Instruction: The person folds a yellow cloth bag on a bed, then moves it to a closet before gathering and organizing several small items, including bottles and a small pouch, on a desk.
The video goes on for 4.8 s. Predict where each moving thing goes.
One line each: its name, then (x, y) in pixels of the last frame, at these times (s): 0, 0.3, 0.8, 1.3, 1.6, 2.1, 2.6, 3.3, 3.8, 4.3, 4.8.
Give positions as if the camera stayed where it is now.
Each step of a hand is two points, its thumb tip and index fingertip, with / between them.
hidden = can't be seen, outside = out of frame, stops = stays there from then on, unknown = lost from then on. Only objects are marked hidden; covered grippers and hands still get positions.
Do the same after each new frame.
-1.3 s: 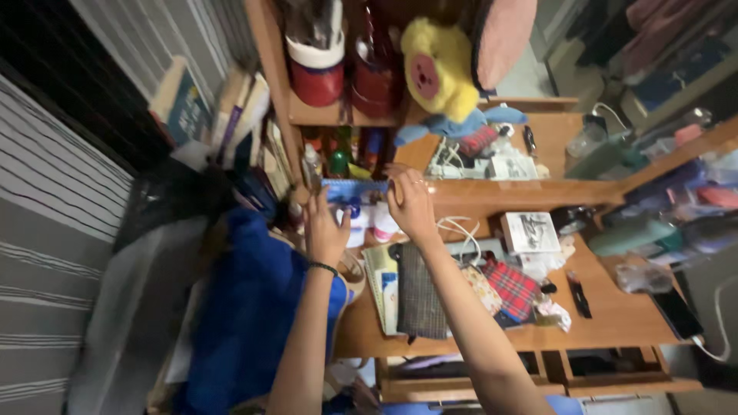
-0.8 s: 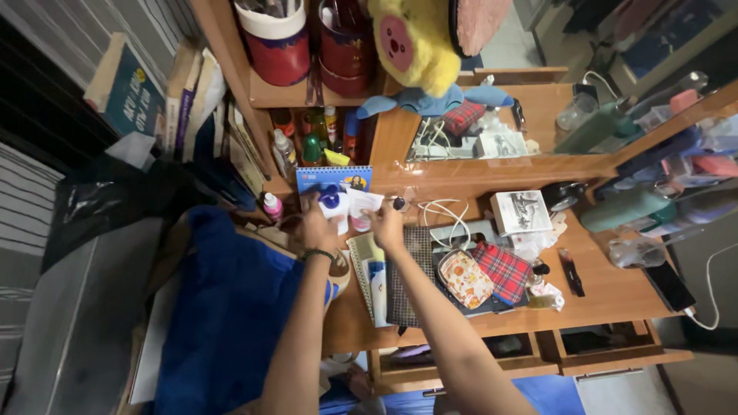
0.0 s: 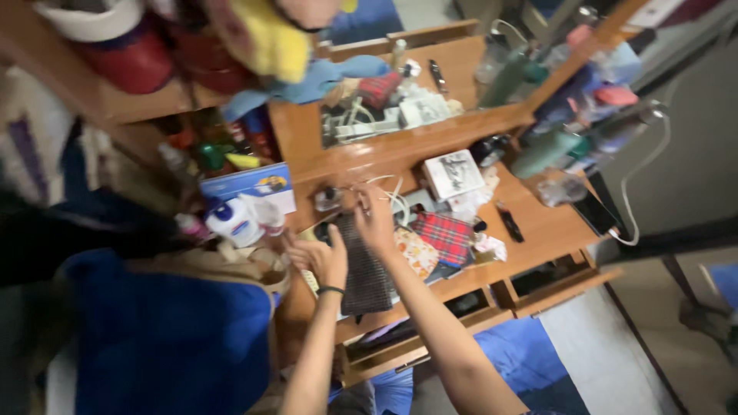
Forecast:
red plaid pouch with blue zipper: (443, 237) (443, 237) (444, 230) (447, 222) (413, 249) (404, 270) (393, 257) (432, 251) (419, 252) (425, 249) (468, 239)
cream and orange patterned pouch: (414, 251) (414, 251) (410, 257) (395, 248) stops
left hand: (332, 224)/(287, 231) (406, 250)/(377, 237) (387, 251)/(378, 244) (377, 247)/(358, 237) (401, 232)/(401, 224) (397, 248)/(391, 239) (368, 237)/(381, 231) (414, 258)/(405, 223) (416, 262)/(394, 231) (418, 239)/(410, 222) (459, 225)/(453, 214)
right hand: (357, 207)/(358, 190) (450, 226)/(447, 213) (446, 255)/(450, 214) (448, 233)/(457, 212) (430, 246)/(419, 237) (419, 233)/(424, 220) (423, 275)/(421, 267) (455, 252)/(454, 242) (427, 262)/(431, 238) (518, 229)/(519, 219) (507, 236)/(506, 227)

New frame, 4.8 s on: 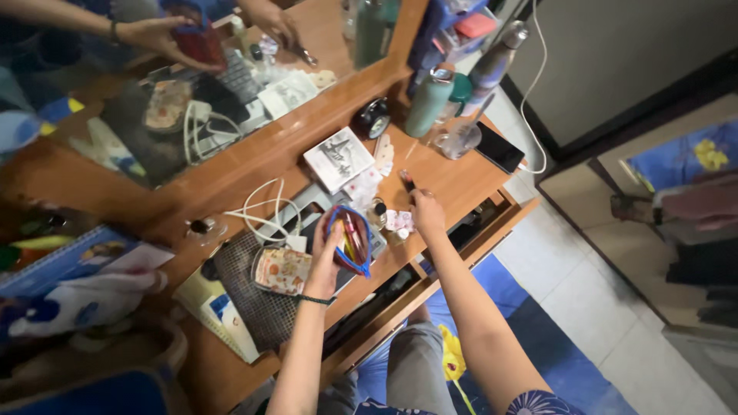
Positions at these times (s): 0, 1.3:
red plaid pouch with blue zipper: (348, 240) (312, 250)
left hand: (335, 226)/(334, 211) (313, 242)/(295, 226)
right hand: (414, 204)/(411, 195) (325, 255)/(321, 239)

